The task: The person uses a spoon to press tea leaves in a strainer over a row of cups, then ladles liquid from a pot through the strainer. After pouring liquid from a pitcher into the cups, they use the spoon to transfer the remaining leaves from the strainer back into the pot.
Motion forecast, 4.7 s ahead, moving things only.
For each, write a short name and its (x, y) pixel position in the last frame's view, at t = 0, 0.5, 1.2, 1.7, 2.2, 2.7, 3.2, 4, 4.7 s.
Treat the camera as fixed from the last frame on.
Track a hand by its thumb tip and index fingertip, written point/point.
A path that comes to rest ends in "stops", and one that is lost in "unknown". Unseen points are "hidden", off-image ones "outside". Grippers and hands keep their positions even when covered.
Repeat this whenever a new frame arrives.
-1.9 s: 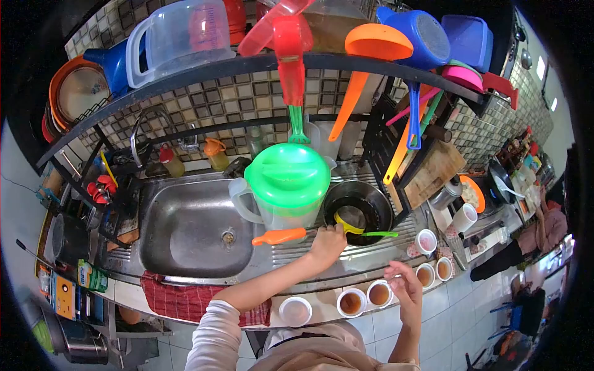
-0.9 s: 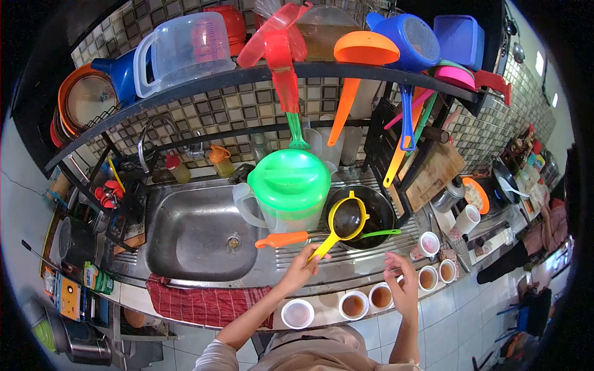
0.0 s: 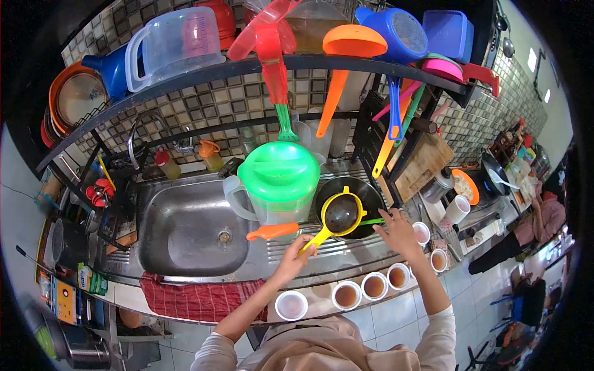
green plastic ladle spoon: (368, 222) (368, 223) (376, 206) (359, 204) (363, 205) (357, 212) (353, 215) (361, 214) (359, 218)
left hand: (314, 245)/(316, 241) (314, 246)/(315, 241) (312, 239)/(313, 234) (320, 240)/(326, 232) (316, 239)/(320, 228) (312, 238)/(316, 226) (312, 238)/(315, 225) (313, 238)/(318, 226) (311, 238)/(313, 224)
right hand: (378, 227)/(384, 210) (377, 226)/(379, 225) (397, 226)/(398, 224) (378, 236)/(379, 230) (380, 237)/(380, 231) (382, 239)/(380, 233) (384, 241)/(382, 234) (393, 243)/(392, 236) (395, 245)/(392, 237)

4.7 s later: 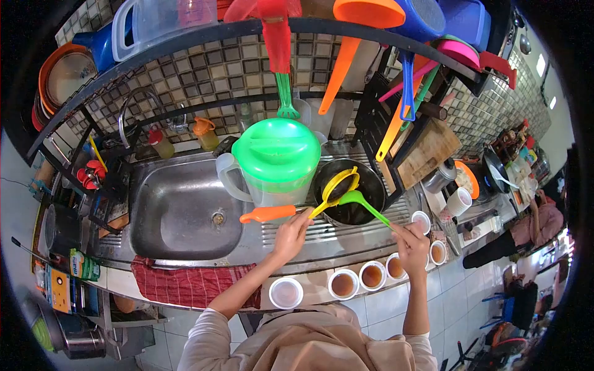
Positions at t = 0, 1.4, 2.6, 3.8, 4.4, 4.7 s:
yellow mesh strainer: (338, 189) (277, 271) (288, 257) (289, 253) stops
green plastic ladle spoon: (364, 204) (354, 212) (346, 194) (354, 181) (350, 201) (345, 202)
left hand: (308, 223)/(311, 208) (268, 300)/(280, 305) (272, 285)/(282, 295) (276, 283)/(285, 292) stops
right hand: (397, 234)/(394, 225) (374, 222)/(370, 217) (363, 195)/(360, 190) (369, 192)/(365, 185) (367, 195)/(360, 194) (374, 192)/(366, 191)

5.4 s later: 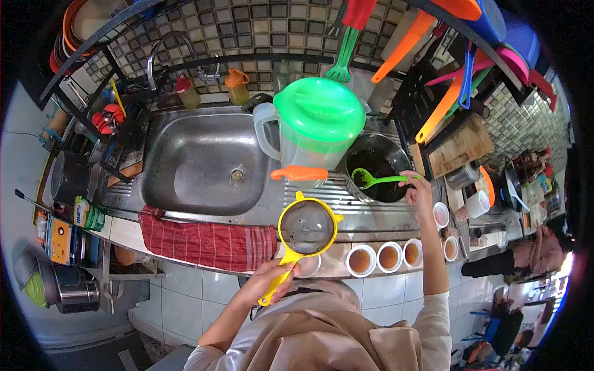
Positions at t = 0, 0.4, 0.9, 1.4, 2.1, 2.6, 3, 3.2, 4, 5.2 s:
yellow mesh strainer: (304, 234) (297, 256) (300, 268) (301, 268) (300, 270) stops
green plastic ladle spoon: (379, 180) (384, 186) (385, 188) (392, 186) (352, 240) (332, 265) (311, 275) (313, 273) (313, 271) (338, 266)
left hand: (289, 263)/(297, 273) (282, 282)/(287, 295) (283, 291)/(288, 303) stops
right hand: (411, 176)/(403, 174) (421, 183)/(413, 181) (423, 187)/(415, 184) (432, 187)/(424, 183) (411, 230)/(399, 229) (363, 271)/(356, 267) (328, 309)/(325, 299) (328, 312)/(324, 301) (333, 317)/(327, 310) (368, 309)/(363, 295)

